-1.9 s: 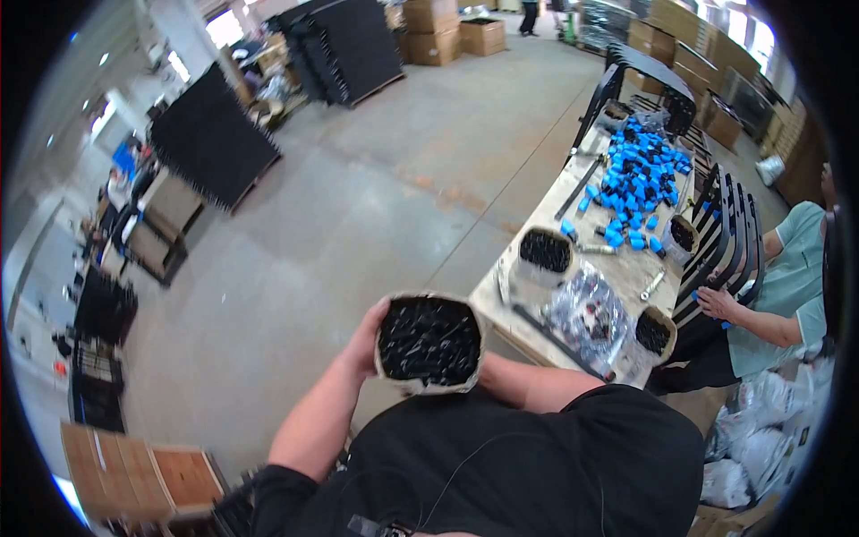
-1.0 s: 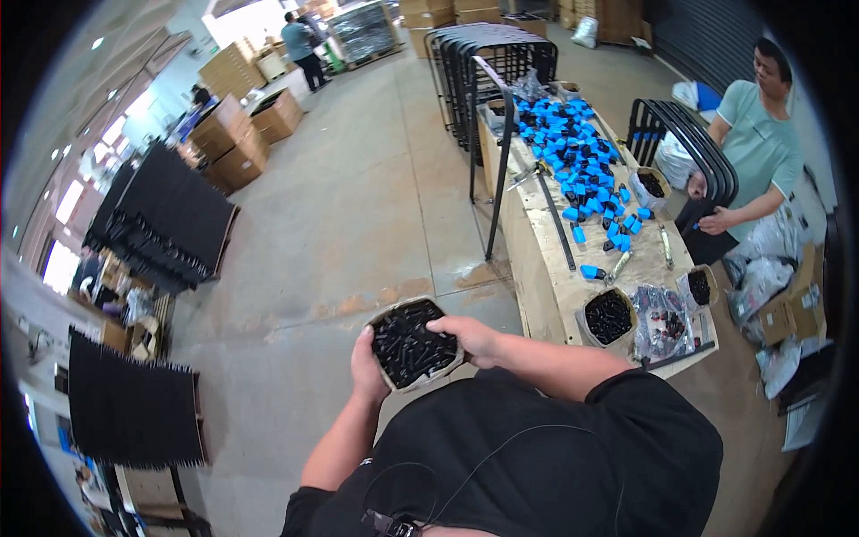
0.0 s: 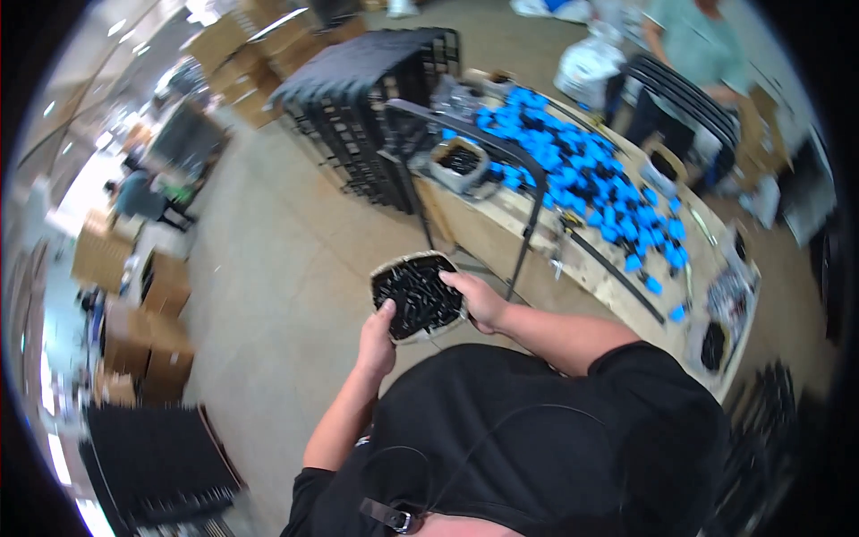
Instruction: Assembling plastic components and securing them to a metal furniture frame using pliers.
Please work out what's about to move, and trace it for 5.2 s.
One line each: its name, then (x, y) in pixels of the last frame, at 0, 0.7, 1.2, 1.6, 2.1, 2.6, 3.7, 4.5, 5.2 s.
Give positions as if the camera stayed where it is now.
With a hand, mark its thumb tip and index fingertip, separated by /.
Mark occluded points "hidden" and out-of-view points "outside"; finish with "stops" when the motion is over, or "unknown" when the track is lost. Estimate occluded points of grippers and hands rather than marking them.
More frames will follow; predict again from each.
paper-lined tub of black bolts: (417, 297) (489, 214) (503, 206) (509, 194) stops
black U-shaped metal frame: (471, 130) (471, 130) (471, 130) (471, 130) (471, 130) (479, 154) (464, 142) (476, 144) (482, 143)
left hand: (388, 303)/(407, 301) (483, 209)/(484, 221) (493, 216)/(490, 219) (496, 213)/(497, 218) (439, 178)/(447, 178) (439, 101)/(429, 111) (439, 108)/(431, 116) (443, 104)/(436, 111) (442, 101)/(435, 109)
right hand: (444, 273)/(427, 286) (512, 221)/(503, 224) (516, 229)/(514, 239) (526, 215)/(512, 214) (500, 236)/(502, 243) (514, 116)/(528, 114) (510, 126)/(521, 139) (522, 131)/(539, 146) (528, 132)/(545, 145)

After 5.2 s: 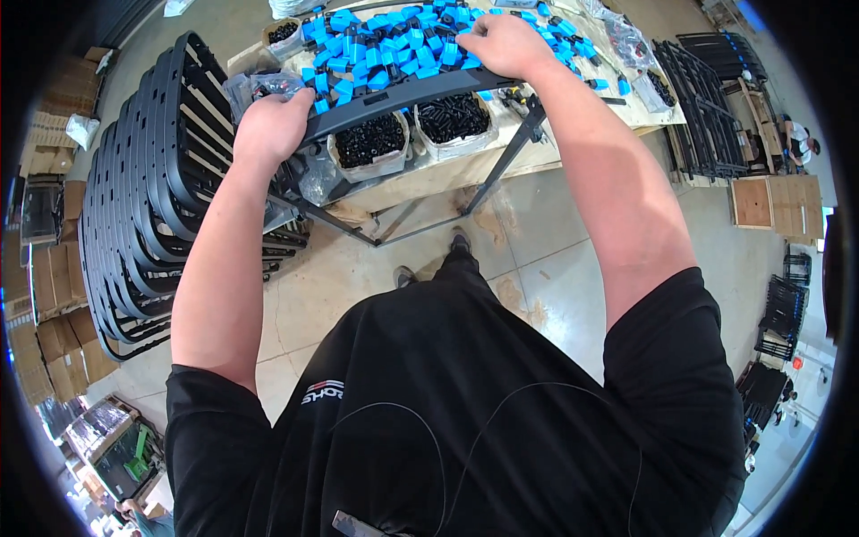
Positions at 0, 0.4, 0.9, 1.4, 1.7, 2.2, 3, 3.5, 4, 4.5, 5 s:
black U-shaped metal frame: (399, 95) (398, 96) (400, 100) (405, 100) (428, 95) (429, 84) (400, 104) (404, 103) (448, 92) (452, 102) (440, 103)
left hand: (310, 93)/(291, 117) (311, 96)/(290, 115) (310, 95)/(294, 118) (317, 96)/(299, 120) (319, 98)/(307, 118) (317, 95)/(308, 114) (315, 99)/(297, 122) (292, 100)/(276, 119) (391, 40)/(368, 48) (401, 58)/(377, 74) (404, 59)/(378, 75)
right hand: (462, 40)/(481, 41) (470, 41)/(481, 41) (474, 41)/(482, 40) (468, 35)/(487, 39) (487, 35)/(500, 39) (488, 32)/(504, 38) (465, 45)/(479, 46) (576, 186)/(576, 185) (598, 241)/(600, 244) (559, 127)/(562, 126) (559, 132)/(563, 123)

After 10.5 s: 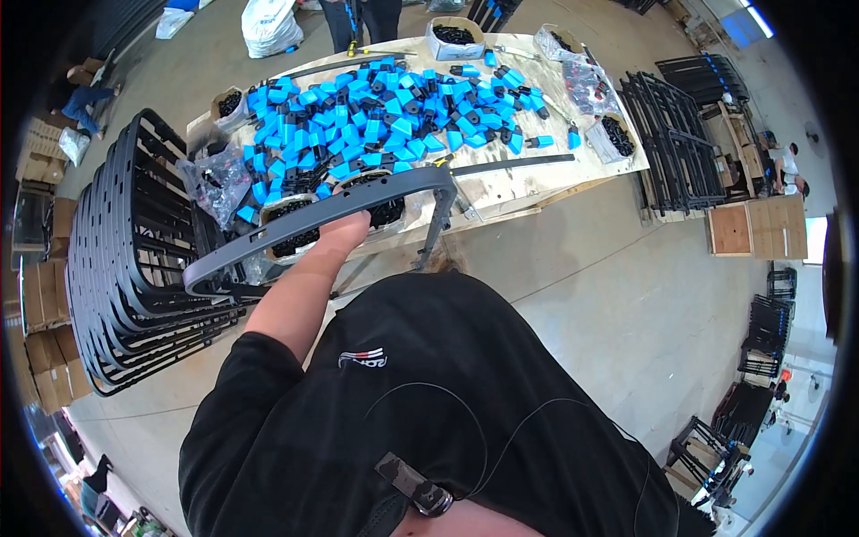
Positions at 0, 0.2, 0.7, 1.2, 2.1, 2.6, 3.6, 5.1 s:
blue and black plastic foot cap: hidden hidden hidden hidden hidden hidden (355, 169) (314, 301)
handful of small black bolts: hidden hidden hidden (478, 264) (483, 281) (489, 277) (502, 268) (499, 238)
left hand: (367, 208)/(348, 197) (366, 209)/(351, 200) (359, 207)/(346, 201) (367, 221)/(364, 219) (313, 222)/(310, 220) (307, 221)/(301, 219) (372, 171)/(357, 163) (304, 297)/(318, 267)

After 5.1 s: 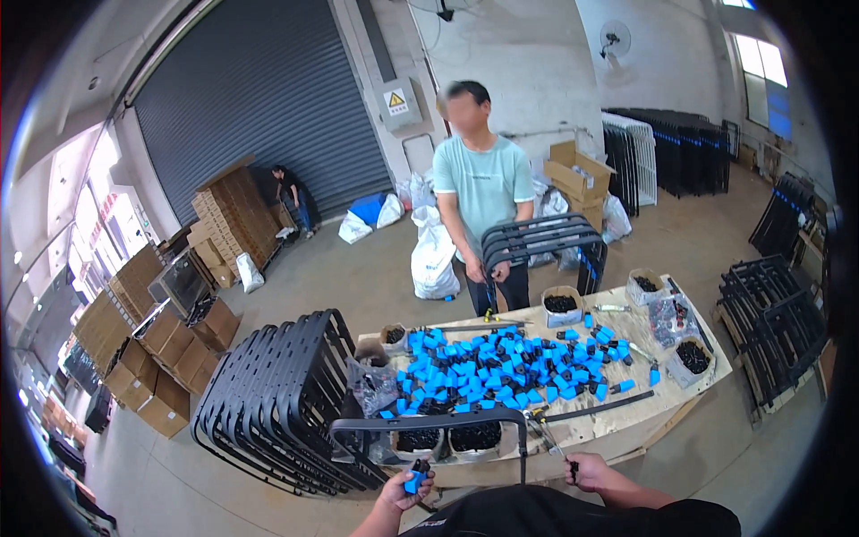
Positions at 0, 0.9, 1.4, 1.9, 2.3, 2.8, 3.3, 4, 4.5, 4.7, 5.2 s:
blue and black plastic foot cap: (413, 482) (437, 472) (448, 467) (436, 475) (442, 451) (424, 454) (477, 482) (508, 467) (508, 476) (515, 482) (523, 478)
blue and black plastic foot cap: (421, 467) hidden hidden (425, 460) (428, 438) (435, 436) stops
handful of small black bolts: (573, 470) (582, 490) (586, 501) (574, 486) (572, 494) (573, 493) (537, 476) (534, 480) (548, 475) (557, 477) (556, 471)
left hand: (407, 476)/(425, 463) (430, 439)/(438, 443) (450, 444)/(457, 449) (442, 463)/(436, 453) (443, 441)/(433, 433) (435, 447)/(427, 440) (488, 475)/(487, 472) (522, 474)/(515, 466) (520, 465)/(515, 466) (525, 469)/(527, 470) (532, 472)/(531, 468)
right hand: (568, 459)/(565, 463) (570, 483)/(565, 491) (586, 488)/(586, 494) (577, 472)/(571, 476) (572, 481)/(566, 483) (573, 478)/(568, 479) (532, 463)/(522, 467) (529, 470)/(514, 469) (541, 460)/(539, 473) (549, 460)/(548, 473) (545, 456)/(545, 467)

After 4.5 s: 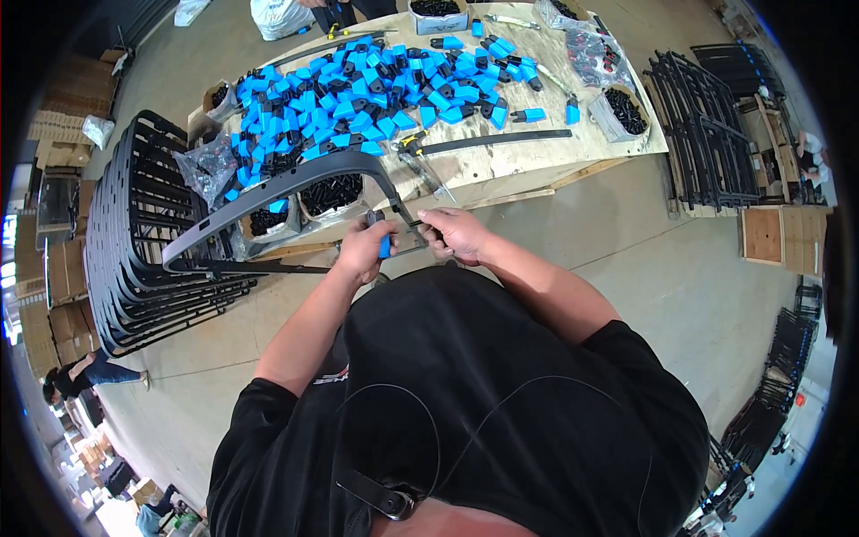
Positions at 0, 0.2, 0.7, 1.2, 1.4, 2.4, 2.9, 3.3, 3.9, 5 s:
blue and black plastic foot cap: (383, 240) (395, 245) (404, 236) (406, 234) (405, 231) (403, 223) (403, 222) (399, 216) hidden (397, 212)
handful of small black bolts: (435, 235) (448, 235) (445, 226) (422, 217) (415, 214) hidden hidden (419, 224) (399, 222) hidden
left hand: (394, 223)/(389, 223) (404, 226)/(407, 225) (414, 228)/(413, 220) (413, 226)/(416, 221) (415, 222)/(418, 215) (410, 234)/(412, 233) (409, 234)/(415, 239) (391, 235)/(387, 230) (396, 241)/(392, 225) (386, 222)/(385, 220)
right hand: (421, 214)/(423, 231) (433, 212)/(435, 229) (427, 206)/(430, 220) (413, 194)/(417, 207) (412, 196)/(414, 210) (407, 197)/(413, 212) (403, 195)/(410, 212) (421, 176)/(403, 216) (405, 178)/(377, 213) (401, 218)/(404, 224)

